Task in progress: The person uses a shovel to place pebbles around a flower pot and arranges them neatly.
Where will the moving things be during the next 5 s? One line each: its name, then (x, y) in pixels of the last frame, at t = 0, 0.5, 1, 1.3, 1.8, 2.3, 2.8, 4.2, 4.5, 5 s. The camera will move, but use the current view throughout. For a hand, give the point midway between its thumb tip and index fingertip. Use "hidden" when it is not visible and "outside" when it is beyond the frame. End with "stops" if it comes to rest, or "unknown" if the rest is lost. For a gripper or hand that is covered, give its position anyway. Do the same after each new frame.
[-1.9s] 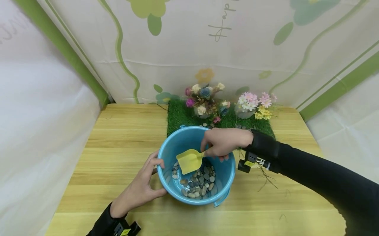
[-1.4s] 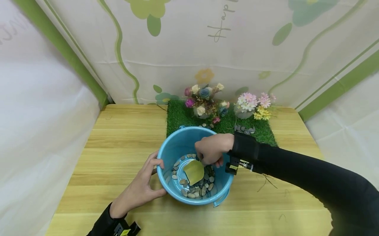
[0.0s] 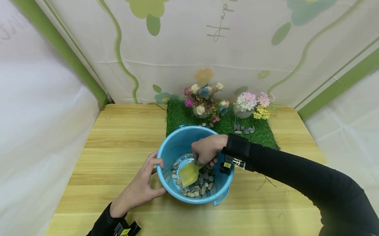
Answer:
right hand: (202, 165) (201, 162) (202, 165) (200, 168) (199, 172) (199, 173) (197, 173) (195, 168) stops

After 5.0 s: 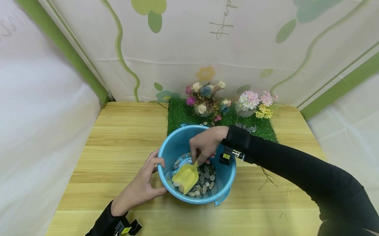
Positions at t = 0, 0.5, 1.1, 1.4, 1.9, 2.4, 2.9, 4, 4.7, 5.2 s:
yellow plastic shovel: (189, 174) (188, 174) (188, 173) (189, 173) (192, 170) (198, 162) (207, 139) (214, 124) (212, 124) (215, 126)
scoop of white and tan pebbles: (178, 186) (177, 186) (177, 186) (177, 185) (177, 184) (180, 175) (187, 146) (199, 122) stops
right hand: (197, 167) (195, 168) (196, 166) (198, 164) (204, 160) (213, 153) (225, 135) (226, 126) (222, 126) (225, 128)

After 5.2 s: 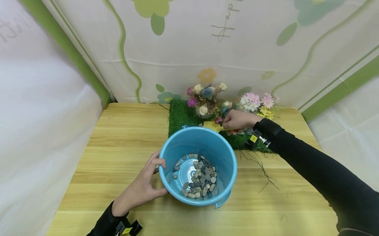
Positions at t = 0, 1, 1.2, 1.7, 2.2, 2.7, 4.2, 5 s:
yellow plastic shovel: (216, 127) (229, 117) (227, 118) (214, 142) (200, 162) (194, 170) (192, 170) (190, 168)
right hand: (226, 129) (244, 119) (243, 121) (228, 144) (211, 163) (207, 170) (204, 167) (203, 163)

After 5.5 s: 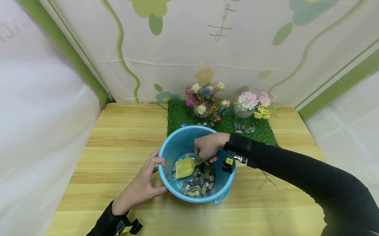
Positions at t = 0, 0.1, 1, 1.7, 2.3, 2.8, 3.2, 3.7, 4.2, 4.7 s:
yellow plastic shovel: (188, 167) (190, 167) (189, 170) (186, 170) (187, 171) (189, 170) (191, 169) (193, 168) (202, 148) (212, 121)
scoop of gray pebbles: hidden hidden hidden (174, 175) (174, 179) (174, 180) (175, 180) (173, 178) (181, 155) (197, 123)
right hand: (201, 160) (201, 161) (200, 166) (199, 167) (198, 168) (198, 164) (203, 160) (207, 158) (219, 143) (230, 122)

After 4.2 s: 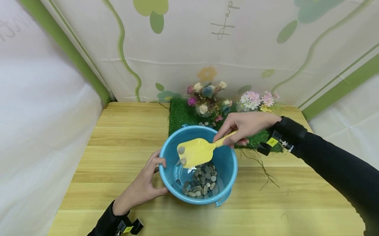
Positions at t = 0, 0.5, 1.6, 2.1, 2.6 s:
yellow plastic shovel: (203, 149) (214, 122) (220, 126) stops
scoop of gray pebbles: (182, 155) (199, 123) (211, 125) (207, 123) (206, 123)
right hand: (220, 144) (232, 123) (232, 127) stops

